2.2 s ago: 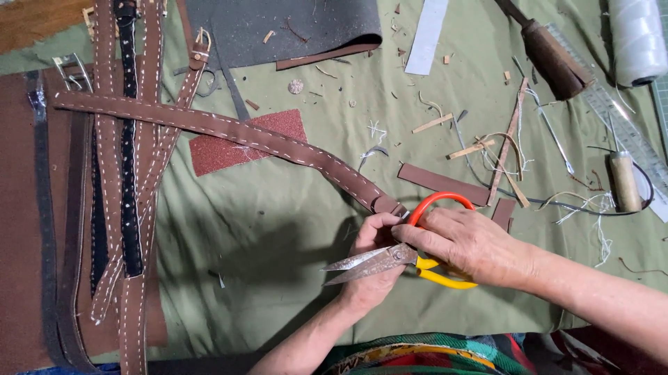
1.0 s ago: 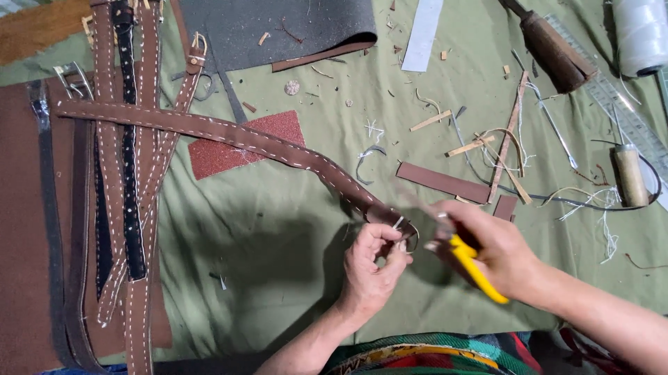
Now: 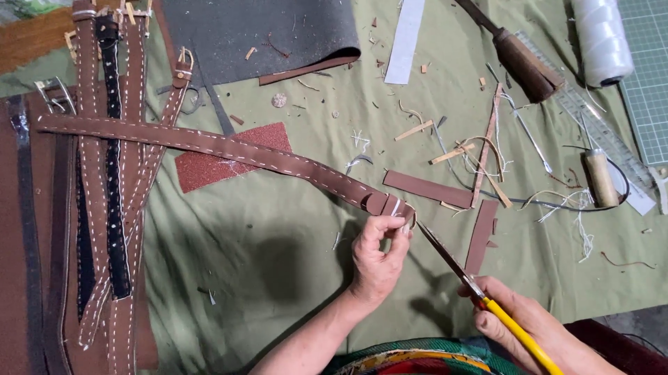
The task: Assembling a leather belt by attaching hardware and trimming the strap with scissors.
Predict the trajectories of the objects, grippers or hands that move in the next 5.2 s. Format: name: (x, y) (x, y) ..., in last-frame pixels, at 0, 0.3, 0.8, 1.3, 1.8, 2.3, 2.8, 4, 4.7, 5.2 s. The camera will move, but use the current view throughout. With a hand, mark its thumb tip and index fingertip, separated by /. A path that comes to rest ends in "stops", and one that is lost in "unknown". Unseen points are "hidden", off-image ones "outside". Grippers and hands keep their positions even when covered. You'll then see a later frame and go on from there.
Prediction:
brown stitched leather belt: (232, 150) (230, 149) (231, 149) (240, 151) stops
scissors with red and yellow handles: (483, 297) (479, 290) (478, 286) (473, 284) (476, 290) (467, 286) (466, 274) stops
left hand: (402, 229)/(401, 223) (407, 229)/(402, 223) (407, 229)/(405, 231) (401, 234)/(387, 232) (409, 223)/(410, 227) (411, 220)/(416, 217) (409, 222)/(419, 221) (409, 223)/(416, 225) stops
right hand: (479, 316)/(473, 318) (472, 307)/(471, 311) (470, 302)/(479, 306) (462, 301)/(453, 287) (465, 305)/(458, 292) (448, 305)/(463, 289) (449, 295)/(457, 276) (441, 292)/(455, 273) (448, 284)/(449, 268) (449, 284)/(449, 267)

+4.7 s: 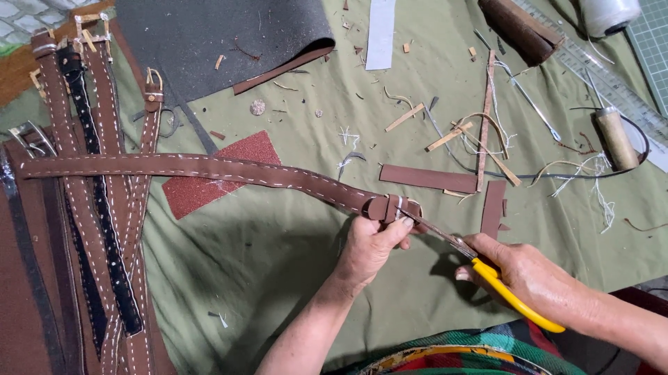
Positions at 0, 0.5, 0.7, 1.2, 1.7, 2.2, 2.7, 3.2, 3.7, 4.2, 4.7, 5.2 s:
scissors with red and yellow handles: (475, 260) (475, 259) (474, 259) (474, 260) (473, 259) (474, 258) (471, 255) (483, 246) (481, 252) (492, 257) (507, 246) (494, 232)
right hand: (460, 275)/(459, 257) (460, 274)/(459, 256) (461, 275)/(463, 259) (471, 273)/(466, 260) (473, 271)/(465, 258) (475, 268)/(467, 257) (467, 266)/(469, 258) (490, 234)/(469, 240) (482, 281)/(455, 252) (495, 285)/(466, 260) (512, 269)/(476, 244) (493, 262)/(502, 257)

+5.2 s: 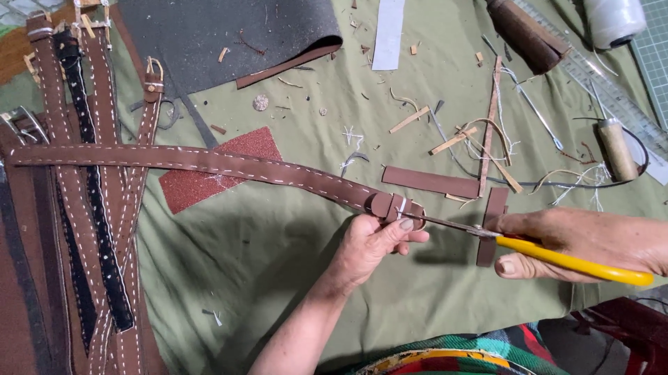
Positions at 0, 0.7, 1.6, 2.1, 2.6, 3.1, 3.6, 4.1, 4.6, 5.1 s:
scissors with red and yellow handles: (498, 240) (488, 242) (485, 245) (483, 247) (479, 247) (495, 260) (471, 266) (464, 265) (465, 264) (465, 257)
left hand: (410, 222)/(416, 226) (410, 222)/(416, 219) (411, 221)/(416, 226) (408, 219)/(416, 217) (409, 220)/(415, 225) (408, 218)/(415, 214) (403, 216)/(408, 218) (403, 213)/(410, 206) stops
right hand: (496, 269)/(504, 264) (480, 269)/(484, 260) (482, 262)/(473, 249) (483, 255)/(482, 252) (478, 255)/(472, 251) (489, 289)/(481, 257) (452, 291)/(467, 245) (442, 294)/(463, 252) (443, 285)/(468, 259) (469, 269)/(472, 248)

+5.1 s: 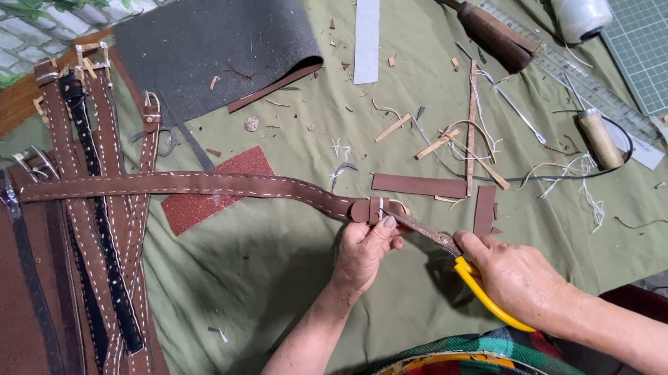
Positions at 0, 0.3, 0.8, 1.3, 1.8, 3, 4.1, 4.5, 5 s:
scissors with red and yellow handles: (460, 258) (461, 258) (465, 259) (479, 241) (476, 240) (472, 246) (553, 170) (544, 169) (544, 169)
left hand: (393, 219)/(402, 214) (393, 220)/(403, 213) (394, 221)/(405, 219) (393, 224)/(402, 222) (392, 222)/(401, 219) (390, 220)/(400, 215) (375, 212)/(391, 221) (388, 219)/(399, 224) (389, 219)/(394, 219)
right hand: (465, 269)/(466, 248) (468, 268)/(464, 249) (453, 285)/(460, 267) (477, 266)/(486, 261) (468, 270)/(488, 252) (480, 256)/(474, 255) (559, 206)/(558, 152) (436, 235)/(442, 218) (414, 218)/(419, 184)

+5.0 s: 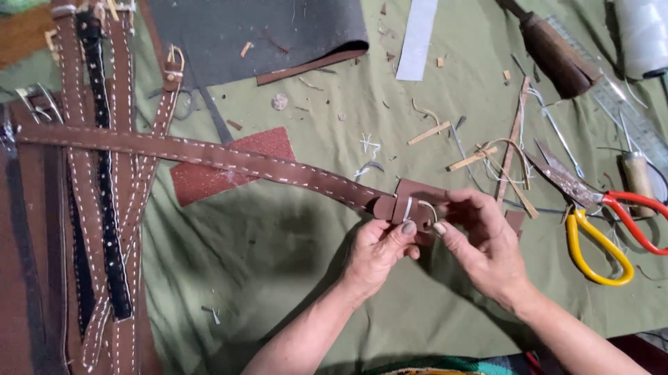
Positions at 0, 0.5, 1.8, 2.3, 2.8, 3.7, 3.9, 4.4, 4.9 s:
brown stitched leather belt: (224, 158) (237, 163) (237, 153) (234, 155) stops
scissors with red and yellow handles: (587, 202) (596, 208) (513, 286) (482, 282) (484, 284) (483, 279) (475, 279) (470, 277) (471, 276)
left hand: (411, 225)/(415, 225) (416, 229)/(428, 230) (419, 188)/(425, 190) (415, 193)/(426, 193) (417, 194)/(426, 190) (419, 195)/(423, 194) (418, 193)/(427, 189) (415, 193)/(424, 193) (414, 184)/(417, 183)
right hand: (442, 230)/(454, 196) (611, 225)/(617, 197) (539, 311)/(465, 276) (514, 294)/(442, 285) (522, 284)/(447, 286) (500, 295)/(444, 280) (476, 298)/(440, 277) (468, 298)/(440, 273) (470, 296)/(438, 272)

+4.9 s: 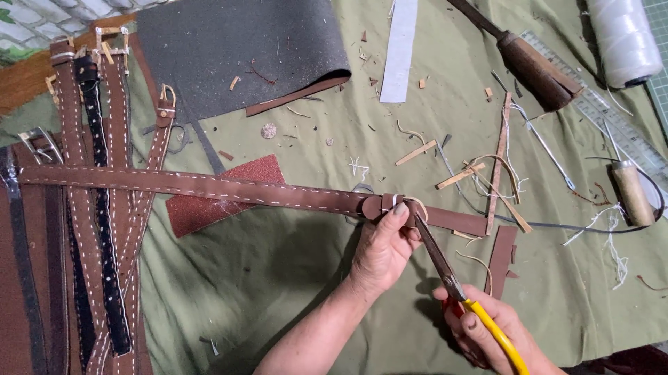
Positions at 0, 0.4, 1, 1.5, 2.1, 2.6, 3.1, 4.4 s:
brown stitched leather belt: (223, 190) (221, 189) (218, 194) (220, 197) (219, 197) (217, 199) (218, 198) (215, 204)
scissors with red and yellow handles: (462, 300) (459, 301) (455, 299) stops
right hand: (464, 319)/(433, 294) (460, 321)/(433, 293) (451, 316)/(430, 289) (448, 305)/(440, 317) (427, 307)/(439, 321) (437, 303)/(429, 308) (433, 300)/(439, 315) (443, 305)/(433, 311)

